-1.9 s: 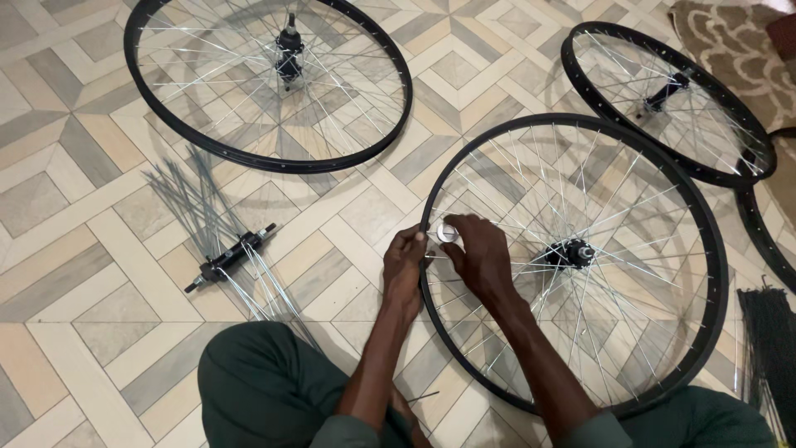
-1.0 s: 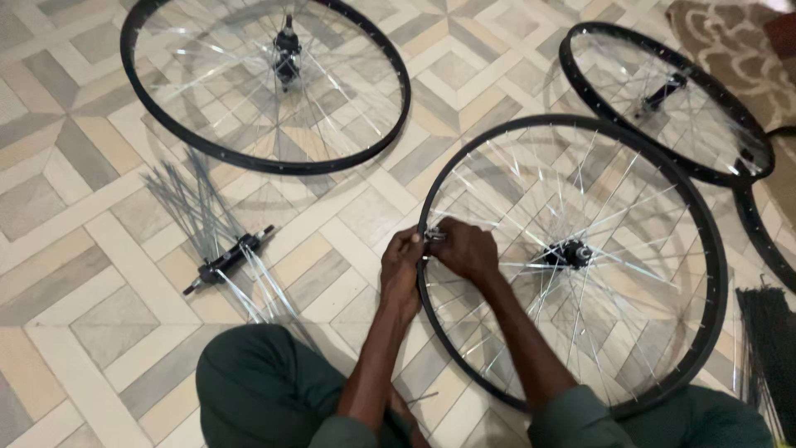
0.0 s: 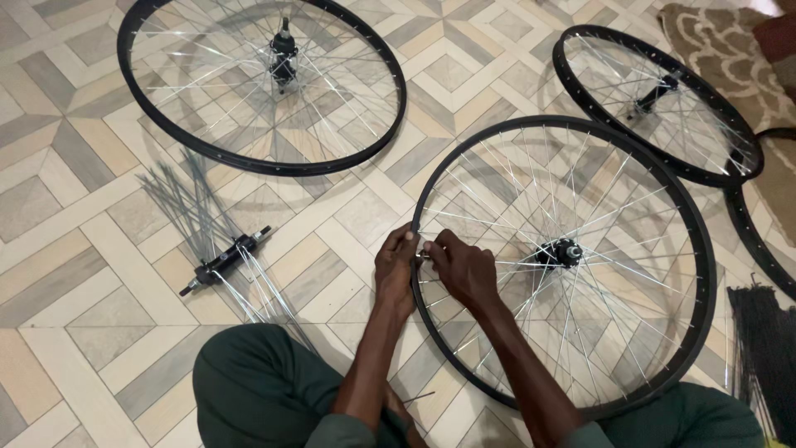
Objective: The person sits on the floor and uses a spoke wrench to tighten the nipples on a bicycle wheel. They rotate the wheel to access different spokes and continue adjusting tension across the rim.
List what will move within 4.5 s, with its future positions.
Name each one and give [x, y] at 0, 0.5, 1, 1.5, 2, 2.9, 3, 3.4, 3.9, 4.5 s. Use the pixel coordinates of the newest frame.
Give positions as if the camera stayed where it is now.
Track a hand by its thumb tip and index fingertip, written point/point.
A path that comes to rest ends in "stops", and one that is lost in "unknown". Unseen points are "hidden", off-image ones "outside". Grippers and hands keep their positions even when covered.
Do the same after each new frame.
round silver spoke wrench: [425, 253] [429, 249] [434, 217] [440, 228] [425, 239] [438, 237] [444, 246] [424, 253] [439, 222] [432, 222]
right hand: [427, 246]/[437, 255] [426, 255]/[441, 246] [426, 225]/[440, 212] [435, 239]/[442, 217] [426, 225]/[434, 231] [437, 249]/[444, 238] [439, 260]/[444, 234] [423, 252]/[435, 255] [430, 229]/[442, 205] [438, 211]/[442, 216]

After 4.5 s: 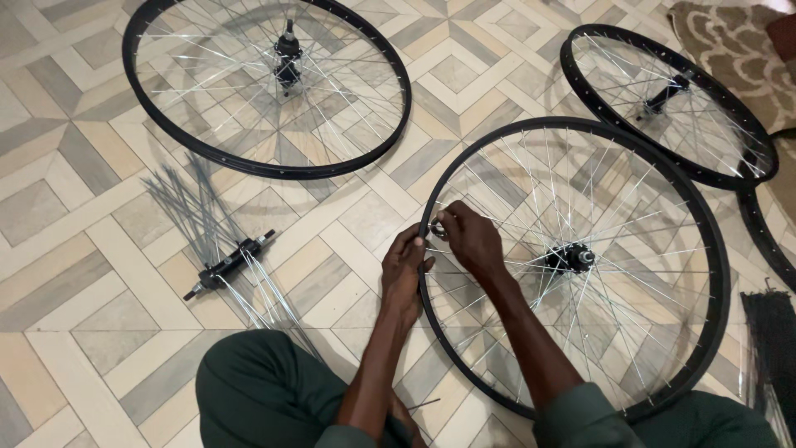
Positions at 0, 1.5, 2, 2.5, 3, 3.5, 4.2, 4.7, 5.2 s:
round silver spoke wrench: [438, 228] [439, 231] [437, 231] [438, 232] [433, 229] [457, 240] [431, 250] [446, 230] [434, 229]
right hand: [445, 216]/[448, 221] [429, 245]/[442, 225] [426, 239]/[443, 227] [436, 240]/[446, 235] [435, 225]/[439, 230] [448, 252]/[458, 228] [432, 258]/[438, 254] [442, 236]/[450, 221] [435, 228]/[447, 234]

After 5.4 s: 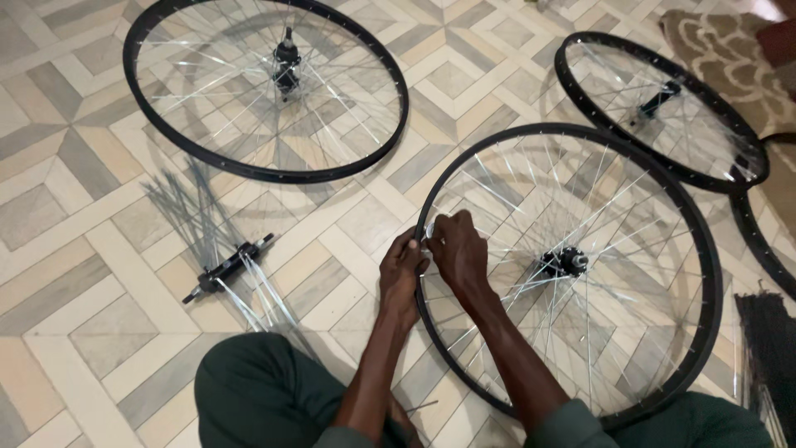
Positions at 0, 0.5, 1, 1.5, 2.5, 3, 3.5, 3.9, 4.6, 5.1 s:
round silver spoke wrench: [430, 231] [430, 246] [435, 252] [427, 267] [443, 217] [431, 239] [438, 240] [427, 258] stops
right hand: [429, 240]/[438, 234] [428, 245]/[435, 250] [429, 263]/[436, 252] [430, 263]/[437, 273] [443, 209]/[453, 216] [435, 230]/[438, 240] [428, 243]/[438, 235] [430, 255]/[435, 259] [427, 252]/[439, 254] [420, 262]/[437, 265]

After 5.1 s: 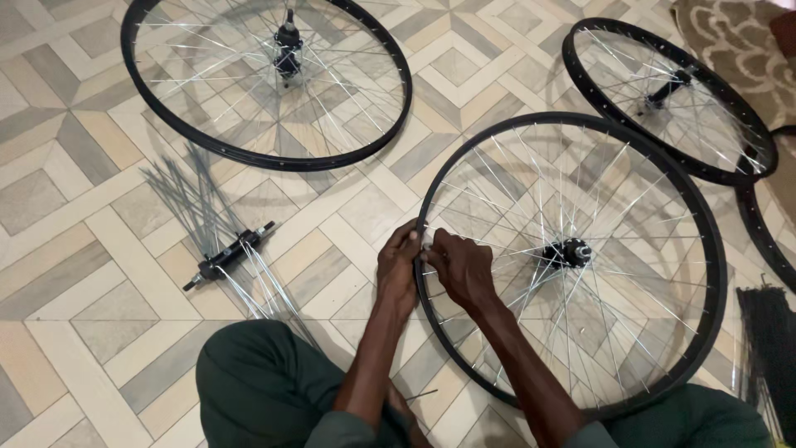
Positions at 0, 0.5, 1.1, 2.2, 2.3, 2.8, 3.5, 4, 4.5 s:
round silver spoke wrench: [427, 250] [446, 254] [426, 254] [434, 210] [433, 213] [429, 226] [430, 232] [425, 237] [430, 240]
right hand: [421, 251]/[438, 254] [445, 267]/[450, 245] [423, 266]/[429, 261] [436, 210]/[438, 198] [437, 219]/[441, 215] [429, 227]/[439, 222] [433, 226]/[438, 229] [430, 246]/[432, 234] [426, 239]/[436, 238]

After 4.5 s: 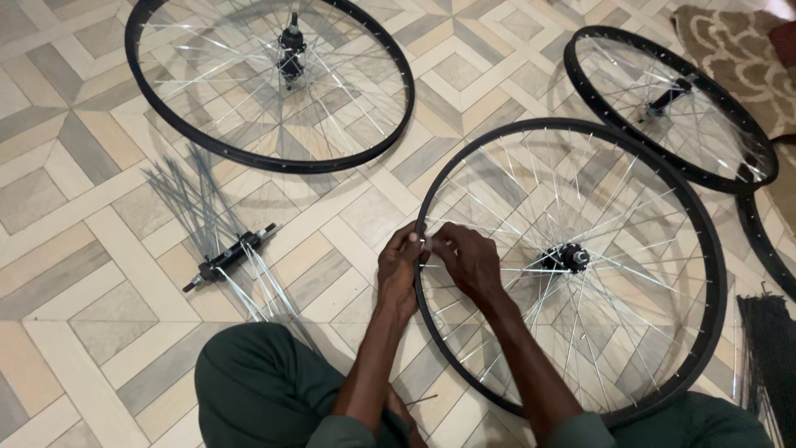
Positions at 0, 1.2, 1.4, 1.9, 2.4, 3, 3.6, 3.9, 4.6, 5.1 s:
round silver spoke wrench: [430, 243] [423, 261] [439, 232] [435, 222] [447, 225] [430, 242] [442, 263] [425, 258] [448, 274] [430, 289]
right hand: [426, 242]/[436, 241] [424, 268]/[425, 256] [432, 237]/[439, 225] [440, 212]/[445, 221] [437, 230]/[449, 225] [430, 234]/[440, 241] [445, 271]/[444, 248] [425, 263]/[431, 264] [444, 286]/[450, 262] [430, 301]/[439, 299]

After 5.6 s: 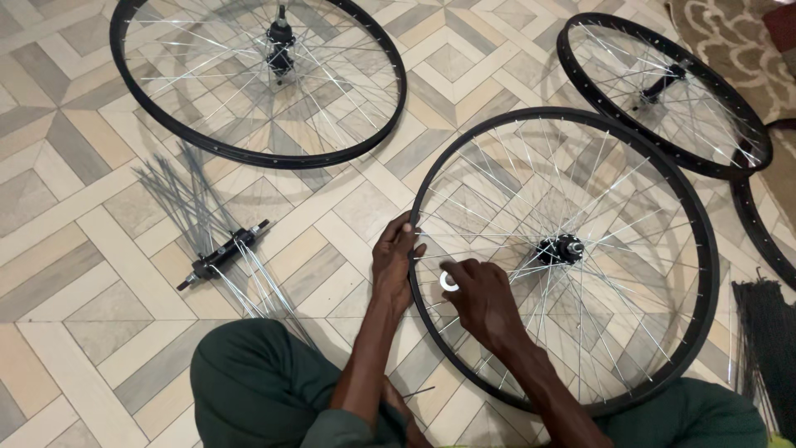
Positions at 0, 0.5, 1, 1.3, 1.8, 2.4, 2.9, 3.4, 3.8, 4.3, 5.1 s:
black-rimmed spoked bicycle wheel: [563, 258] [559, 244] [557, 246] [560, 249] [560, 254] [554, 259] [517, 201] [649, 20] [686, 31] [663, 70] [642, 52]
round silver spoke wrench: [449, 280] [441, 205] [420, 222] [420, 224] [466, 312] [467, 340] [464, 281] [734, 49] outside hidden hidden
left hand: [411, 225]/[415, 216] [406, 225]/[409, 216] [407, 228]/[413, 219] [408, 231]/[412, 220] [416, 226]/[410, 225] [402, 232]/[397, 235] [366, 216]/[379, 205] [392, 234]/[399, 230] [402, 253]/[409, 249] [392, 277]/[398, 275] [409, 251]/[419, 249]
right hand: [448, 294]/[443, 266] [432, 216]/[443, 193] [426, 210]/[432, 224] [416, 232]/[427, 230] [465, 322]/[470, 316] [457, 370]/[465, 338] [460, 305]/[468, 286] [695, 43]/[731, 59] [794, 50]/outside [767, 112]/[781, 122] [608, 205]/[613, 196]

